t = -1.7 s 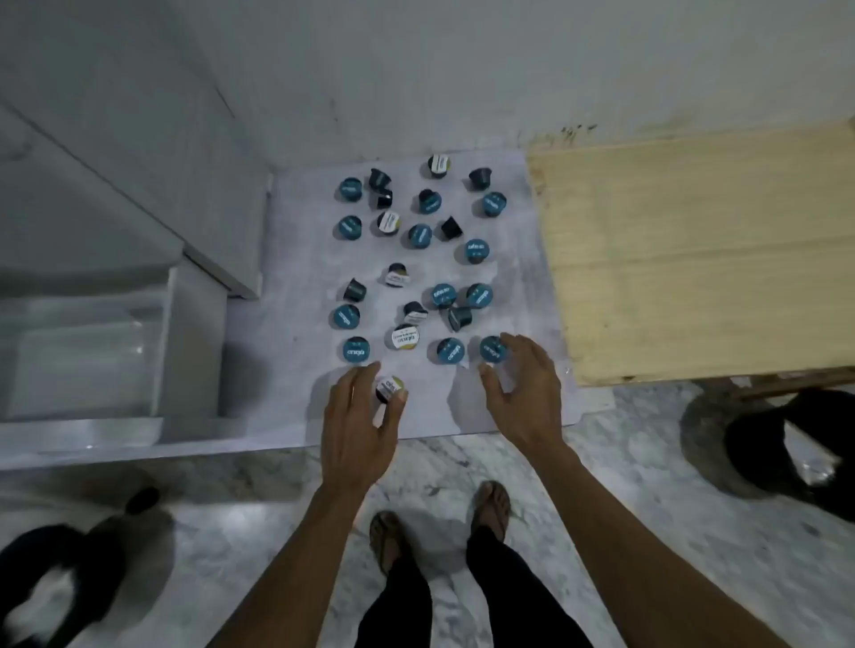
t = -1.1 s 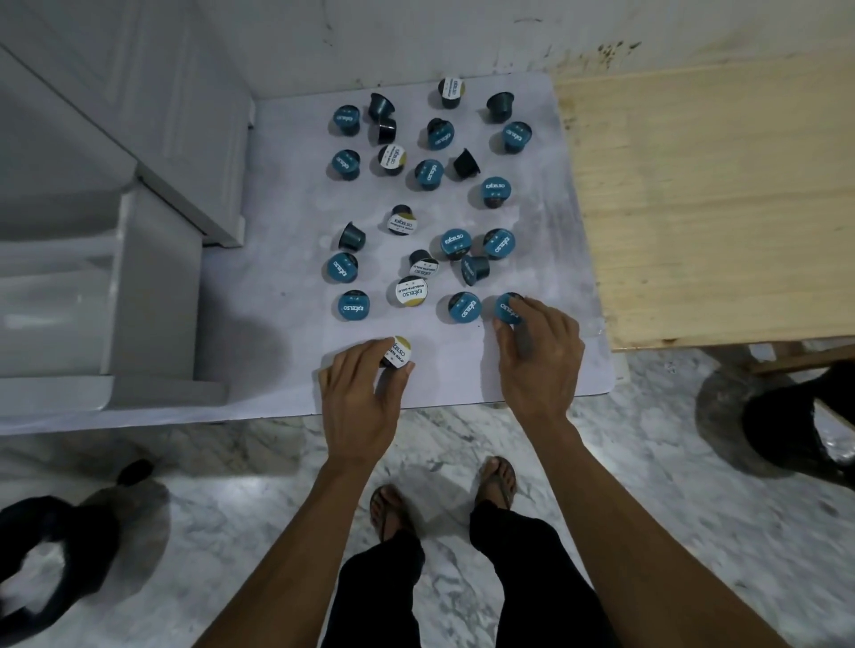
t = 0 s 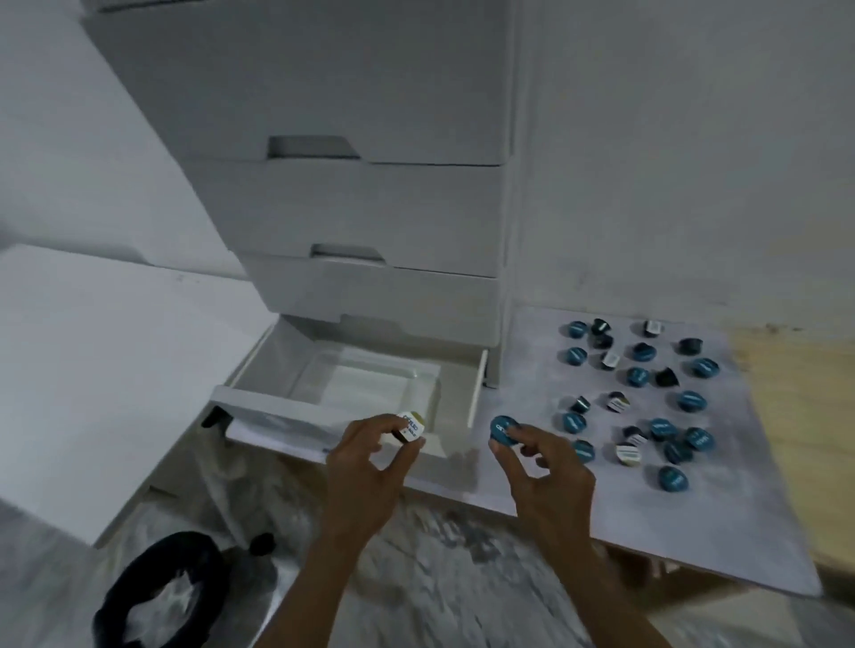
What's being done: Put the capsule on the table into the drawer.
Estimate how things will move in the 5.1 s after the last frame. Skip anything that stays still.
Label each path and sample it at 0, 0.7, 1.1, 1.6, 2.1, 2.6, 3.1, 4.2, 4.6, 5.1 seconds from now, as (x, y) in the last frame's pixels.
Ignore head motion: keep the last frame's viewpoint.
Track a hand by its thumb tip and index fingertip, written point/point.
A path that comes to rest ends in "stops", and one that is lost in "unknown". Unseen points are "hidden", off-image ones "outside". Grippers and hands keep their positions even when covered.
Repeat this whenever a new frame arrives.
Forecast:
white-lidded coffee capsule: (409, 426) (300, 352) (309, 389) (311, 402) (304, 412) stops
teal coffee capsule: (504, 429) (356, 357) (341, 395) (325, 409) (321, 416) stops
left hand: (417, 444)/(405, 425) (301, 364)/(297, 353) (306, 395)/(310, 386) (301, 409)/(302, 399) (298, 408)/(299, 401) (298, 403)/(301, 395) (320, 373)/(332, 357) (592, 445)/(583, 424) (592, 474)/(581, 448) (589, 464)/(581, 448)
right hand: (498, 452)/(513, 432) (349, 367)/(356, 359) (336, 402)/(341, 394) (326, 415)/(327, 409) (319, 417)/(323, 411) (319, 414)/(318, 409) (326, 369)/(349, 351) (685, 471)/(699, 462) (660, 489)/(682, 480) (661, 487)/(673, 481)

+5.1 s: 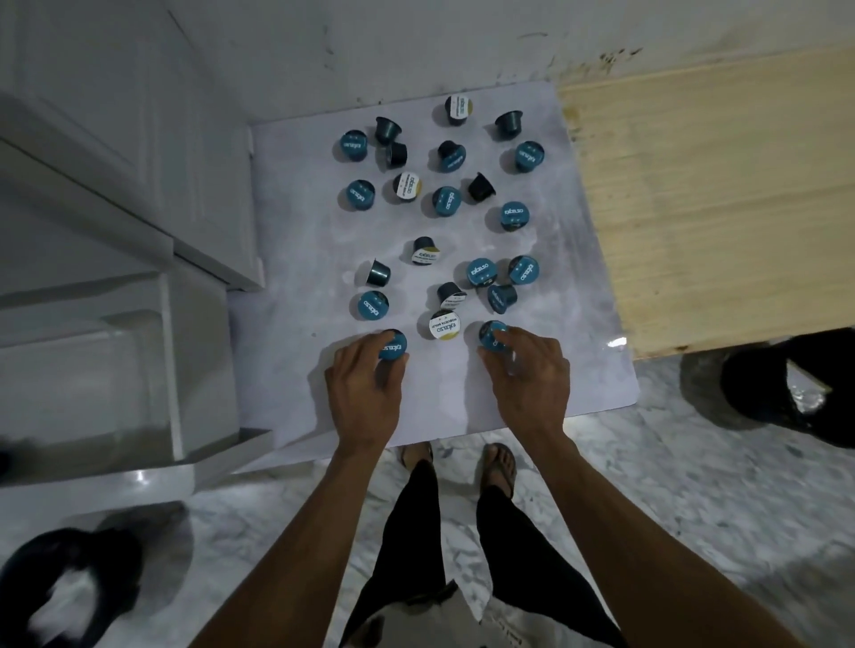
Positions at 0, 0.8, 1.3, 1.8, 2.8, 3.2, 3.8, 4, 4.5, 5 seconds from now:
teal coffee capsule: (391, 345) (240, 409) outside outside (4, 444) (5, 452) (13, 457) stops
teal coffee capsule: (494, 335) (390, 323) outside outside (52, 427) (47, 447) stops
left hand: (401, 356)/(388, 338) (276, 426)/(233, 402) outside outside outside outside outside/(2, 409) outside outside (373, 377)/(354, 346)
right hand: (487, 350)/(499, 336) (384, 353)/(402, 327) outside outside (57, 441)/(54, 426) (49, 449)/(38, 447) (4, 442)/(7, 422) outside outside/(30, 325) (492, 365)/(525, 327)

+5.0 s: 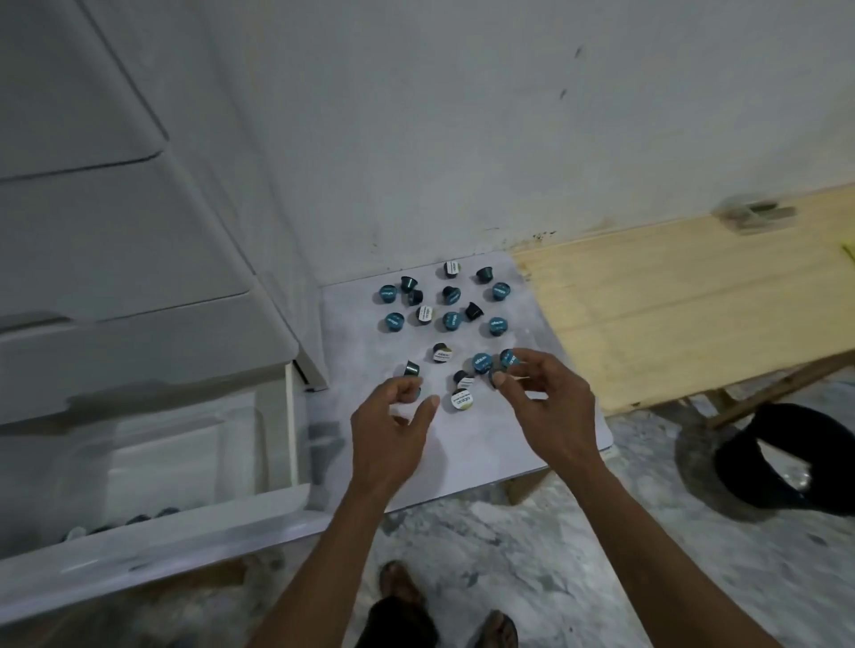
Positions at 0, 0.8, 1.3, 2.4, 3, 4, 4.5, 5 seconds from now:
teal coffee capsule: (410, 391) (410, 391) (411, 392) (109, 460) (163, 472) (188, 491) (189, 513) (191, 511)
white-lidded coffee capsule: (461, 399) (461, 399) (460, 397) (192, 428) (192, 467) (204, 482) (209, 508) (214, 506)
left hand: (433, 398)/(419, 382) (423, 407)/(408, 388) (422, 397)/(406, 391) (126, 468)/(109, 456) (163, 486)/(161, 471) (183, 494)/(184, 478) (180, 510)/(187, 492) (177, 468)/(174, 453)
right hand: (499, 375)/(512, 356) (460, 417)/(463, 396) (458, 404)/(464, 396) (188, 449)/(195, 429) (190, 467)/(195, 458) (194, 469)/(198, 465) (199, 489)/(201, 491) (184, 457)/(186, 439)

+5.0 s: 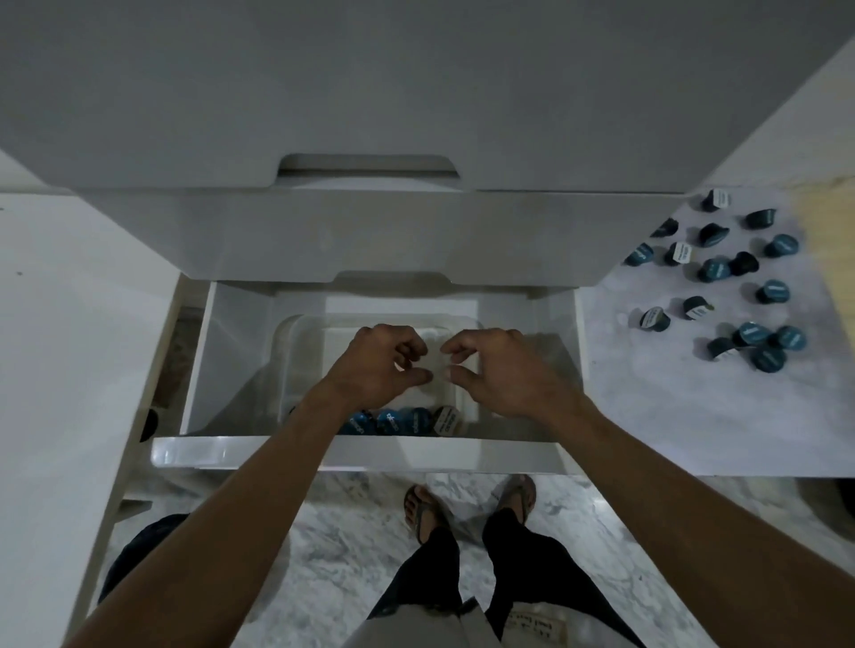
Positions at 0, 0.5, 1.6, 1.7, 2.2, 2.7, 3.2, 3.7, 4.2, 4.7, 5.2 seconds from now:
white-lidded coffee capsule: (721, 349) (721, 349) (728, 347) (729, 347) (722, 345) (730, 346) (792, 346) (524, 440) (308, 381) (314, 369) (316, 376)
teal coffee capsule: (790, 338) (790, 338) (790, 338) (790, 338) (788, 337) (808, 335) outside (684, 375) (443, 352) (359, 364) (345, 376)
left hand: (431, 377)/(424, 358) (598, 343)/(581, 327) (738, 348)/(733, 343) (737, 340)/(731, 339) (738, 356)/(722, 328) (751, 355)/(729, 342) (808, 354)/(789, 343) (543, 451)/(520, 433) (326, 395)/(314, 378) (318, 386)/(314, 367) (319, 392)/(312, 376)
right hand: (448, 369)/(442, 347) (650, 330)/(647, 308) (805, 355)/(793, 328) (799, 353)/(788, 330) (790, 351)/(789, 331) (804, 347)/(813, 336) outside (685, 397)/(685, 374) (440, 367)/(448, 349) (362, 374)/(361, 361) (354, 391)/(351, 379)

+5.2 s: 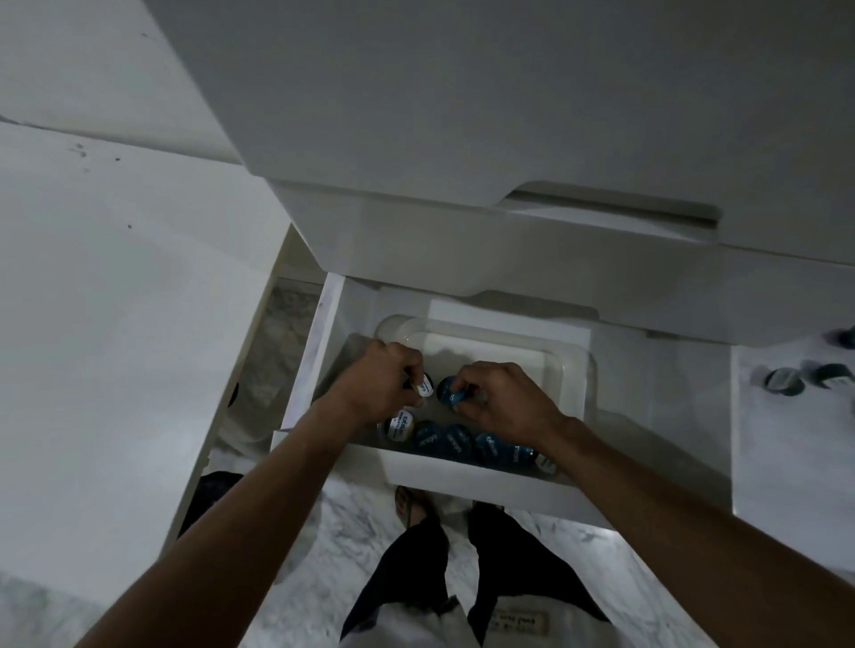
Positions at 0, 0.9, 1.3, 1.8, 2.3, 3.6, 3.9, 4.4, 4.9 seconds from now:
white-lidded coffee capsule: (422, 386) (408, 393) stops
teal coffee capsule: (452, 391) (444, 395) (436, 399) stops
left hand: (421, 402)/(417, 385) (411, 383)/(413, 379) (412, 385)/(416, 378) (419, 376)/(421, 358) (491, 386)/(486, 360) outside outside outside outside
right hand: (457, 407)/(455, 394) (445, 406)/(437, 391) (441, 410)/(429, 394) (443, 390)/(443, 365) (501, 393)/(514, 360) outside outside outside outside

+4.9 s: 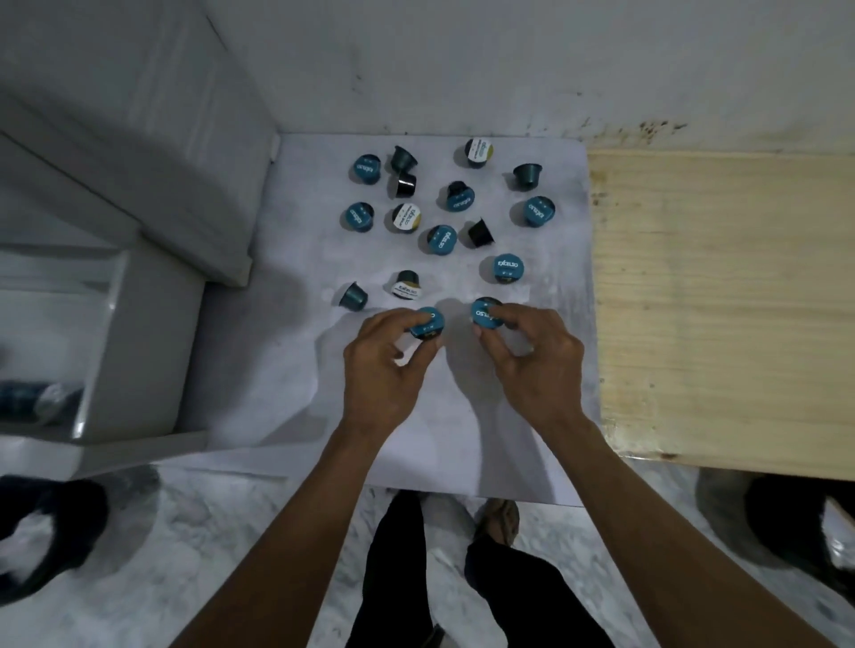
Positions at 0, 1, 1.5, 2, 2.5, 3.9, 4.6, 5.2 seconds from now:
teal coffee capsule: (427, 322) outside outside outside outside hidden outside outside
teal coffee capsule: (486, 313) outside outside outside outside hidden outside outside
left hand: (437, 338)/(426, 318) outside outside outside outside outside (274, 331)/(265, 295) (364, 289)/(349, 285)
right hand: (486, 330)/(496, 311) outside outside outside outside/(2, 354) outside (366, 357)/(413, 312) (401, 293)/(396, 270)

